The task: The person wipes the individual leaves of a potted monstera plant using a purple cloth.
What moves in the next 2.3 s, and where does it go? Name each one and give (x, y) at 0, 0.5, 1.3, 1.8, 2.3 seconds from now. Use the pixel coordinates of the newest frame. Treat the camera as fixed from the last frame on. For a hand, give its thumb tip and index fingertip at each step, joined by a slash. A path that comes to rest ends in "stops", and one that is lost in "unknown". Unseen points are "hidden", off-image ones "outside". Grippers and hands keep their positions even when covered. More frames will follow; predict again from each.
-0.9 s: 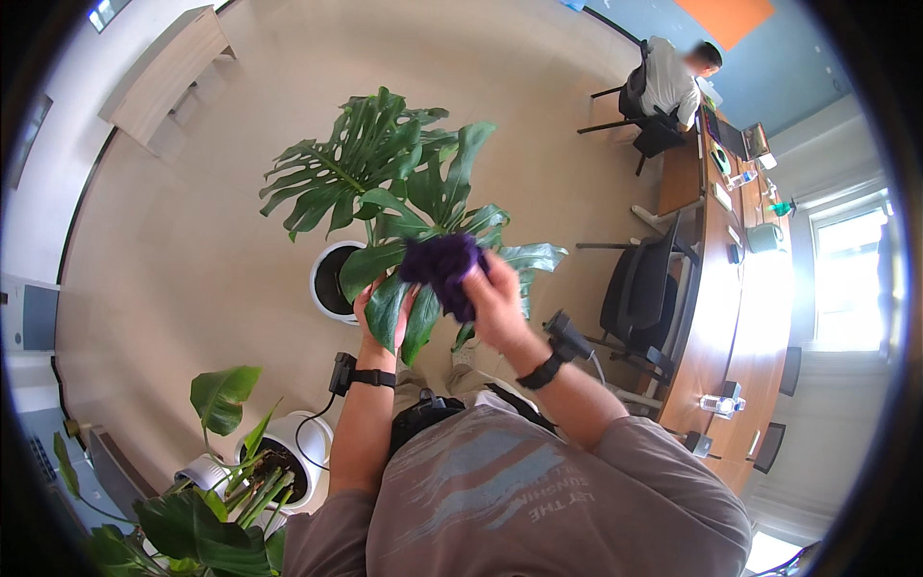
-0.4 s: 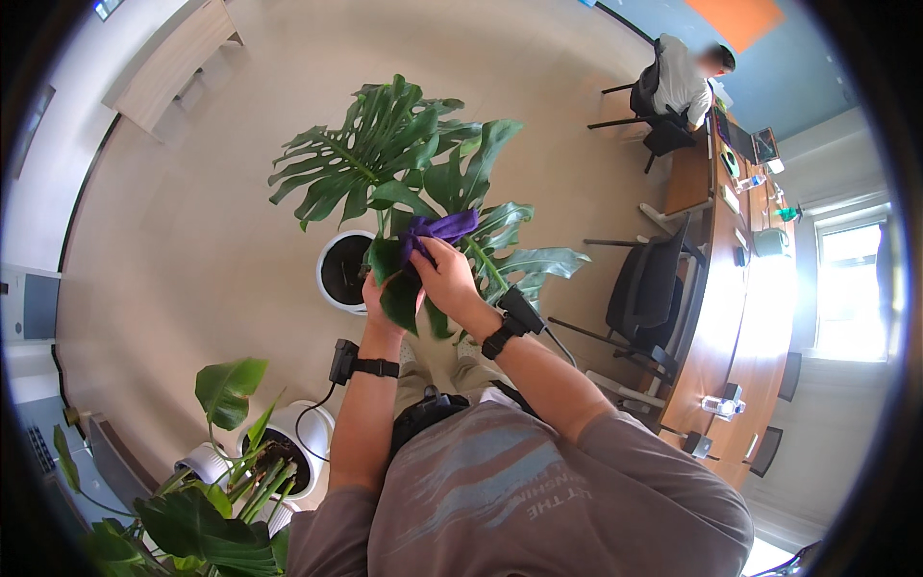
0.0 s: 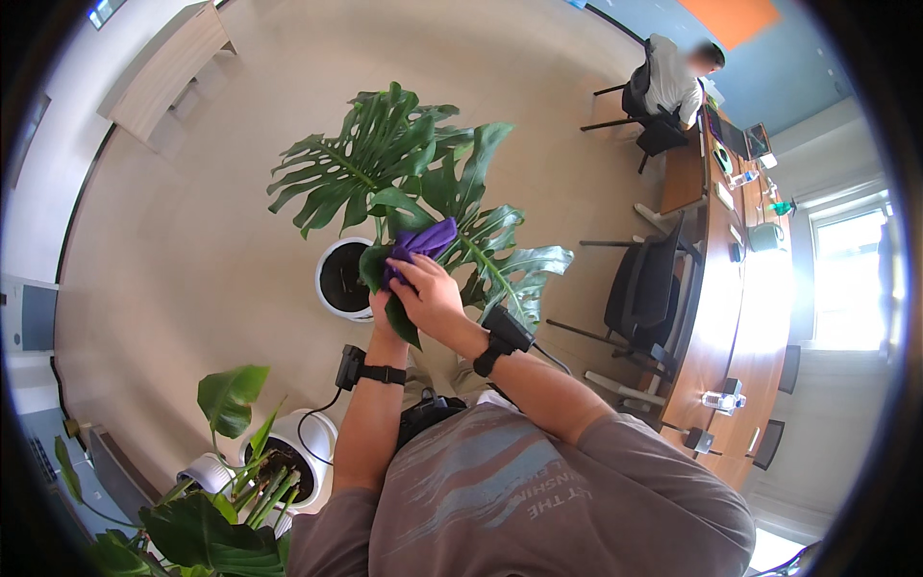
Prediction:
purple cloth: (421, 242) (395, 292) (511, 318) (566, 250) (554, 130)
left hand: (377, 270)/(398, 249) (384, 285)/(403, 263) (468, 329)/(474, 315) (548, 328)/(534, 330) (522, 194)/(522, 192)
right hand: (397, 283)/(395, 260) (391, 324)/(391, 314) (556, 290)/(506, 300) (596, 203)/(539, 218) (575, 97)/(537, 108)

